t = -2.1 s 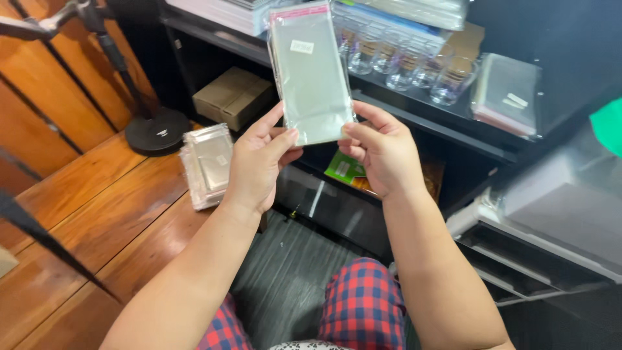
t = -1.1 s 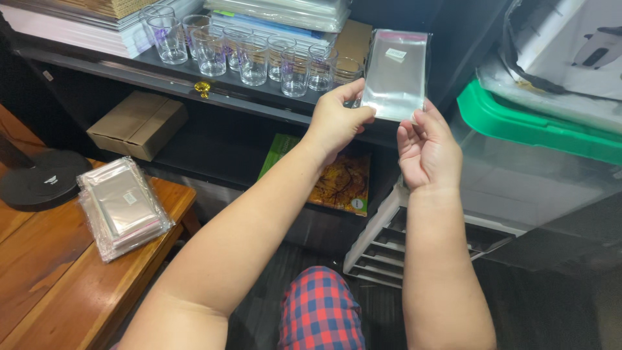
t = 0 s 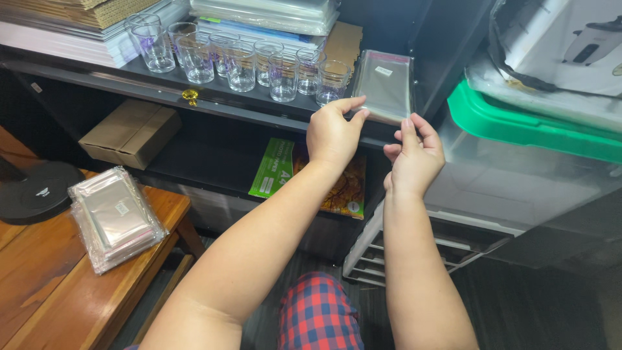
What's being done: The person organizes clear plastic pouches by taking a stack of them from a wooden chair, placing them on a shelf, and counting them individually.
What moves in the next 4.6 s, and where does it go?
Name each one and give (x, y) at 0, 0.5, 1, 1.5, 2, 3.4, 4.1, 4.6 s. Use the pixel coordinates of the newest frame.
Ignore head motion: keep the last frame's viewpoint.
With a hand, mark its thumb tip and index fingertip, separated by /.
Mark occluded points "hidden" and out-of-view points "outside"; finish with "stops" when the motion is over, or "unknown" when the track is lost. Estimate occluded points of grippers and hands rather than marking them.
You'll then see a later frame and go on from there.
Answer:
left hand: (364, 113)/(361, 99) (363, 110)/(364, 98) (309, 153)/(311, 144) (128, 236)/(125, 229) (100, 249)/(92, 242) (92, 252)/(97, 249) (84, 245)/(79, 245) (96, 243)/(85, 242)
right hand: (410, 122)/(414, 117) (405, 118)/(410, 112) (360, 143)/(364, 139) (215, 203)/(213, 196) (135, 245)/(131, 232) (133, 240)/(125, 234) (137, 235)/(138, 221) (137, 231)/(143, 229)

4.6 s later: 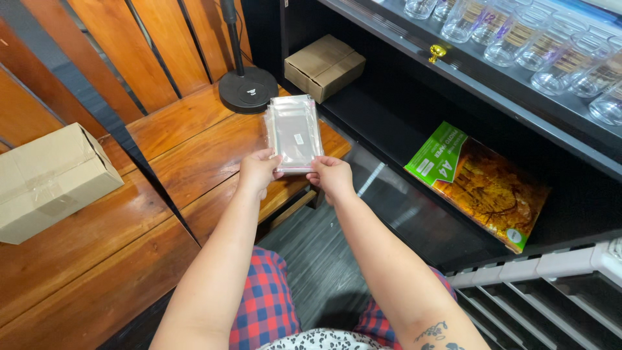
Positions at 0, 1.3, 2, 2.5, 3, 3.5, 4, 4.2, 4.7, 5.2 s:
clear plastic pouch pack with pink strip: (294, 134) (459, 75) outside outside outside outside outside outside outside outside
left hand: (280, 155)/(269, 150) (459, 142)/(446, 97) outside outside outside outside outside outside outside (440, 162)/(444, 155)
right hand: (314, 161)/(315, 160) (516, 140)/(517, 125) outside outside outside outside outside outside outside (535, 178)/(537, 171)

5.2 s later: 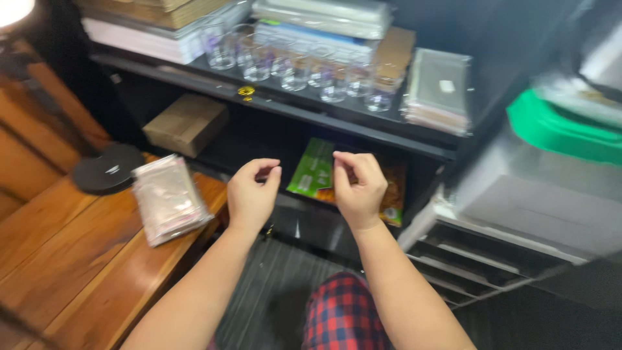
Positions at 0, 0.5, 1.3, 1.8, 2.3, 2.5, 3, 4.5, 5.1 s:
left hand: (278, 170)/(278, 163) (159, 222)/(154, 216) (174, 226)/(160, 216) (169, 217)/(159, 215) (169, 217)/(157, 214) (173, 218)/(159, 213) (165, 215)/(155, 212) stops
right hand: (339, 159)/(334, 154) (210, 216)/(201, 215) (181, 223)/(185, 205) (181, 222)/(182, 209) (187, 221)/(188, 211) (184, 222)/(187, 214) (178, 223)/(185, 219) (183, 227)/(183, 216) (182, 235)/(183, 216)

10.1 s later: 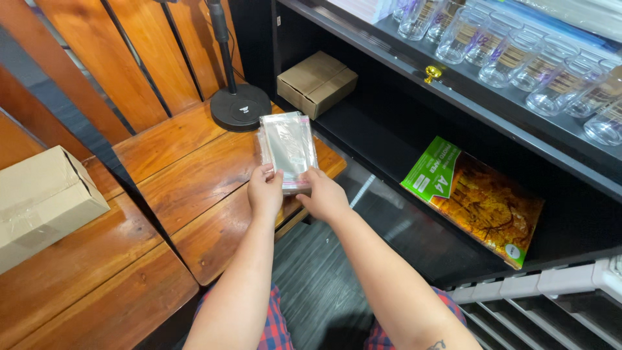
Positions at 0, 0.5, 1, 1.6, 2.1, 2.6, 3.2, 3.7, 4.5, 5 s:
clear plastic pouch pack with pink strip: (288, 150) (289, 149) (291, 149) (290, 152) (303, 134) (381, 96) outside outside outside outside
left hand: (281, 171)/(272, 166) (279, 167)/(266, 160) (282, 167)/(271, 159) (282, 172)/(275, 162) (300, 175)/(289, 147) (385, 155)/(361, 116) outside outside outside outside
right hand: (298, 198)/(305, 181) (308, 175)/(316, 169) (313, 168)/(316, 167) (313, 172)/(315, 165) (333, 169)/(333, 156) (436, 155)/(437, 132) outside outside outside outside

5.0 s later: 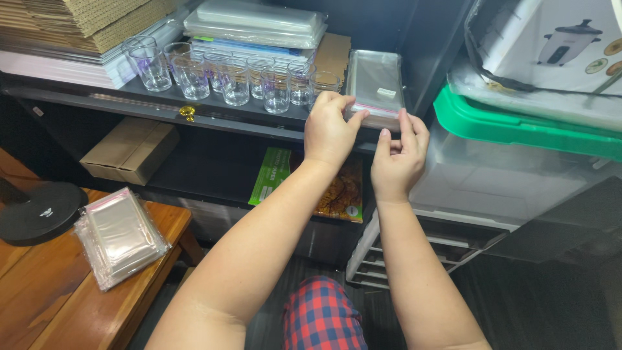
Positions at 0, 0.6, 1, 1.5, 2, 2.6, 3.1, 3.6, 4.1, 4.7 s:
left hand: (363, 113)/(352, 100) (349, 130)/(341, 111) (213, 207)/(211, 202) (109, 273)/(102, 268) (109, 275)/(102, 270) (107, 274)/(103, 273) (97, 276)/(99, 275) (98, 277)/(100, 281) (104, 273)/(94, 276) (109, 273)/(102, 272)
right hand: (390, 132)/(406, 110) (382, 140)/(398, 120) (295, 177)/(288, 172) (172, 237)/(163, 235) (133, 270)/(131, 254) (129, 271)/(132, 262) (124, 269)/(128, 265) (127, 268)/(130, 265) (141, 257)/(153, 253) (142, 257)/(149, 254)

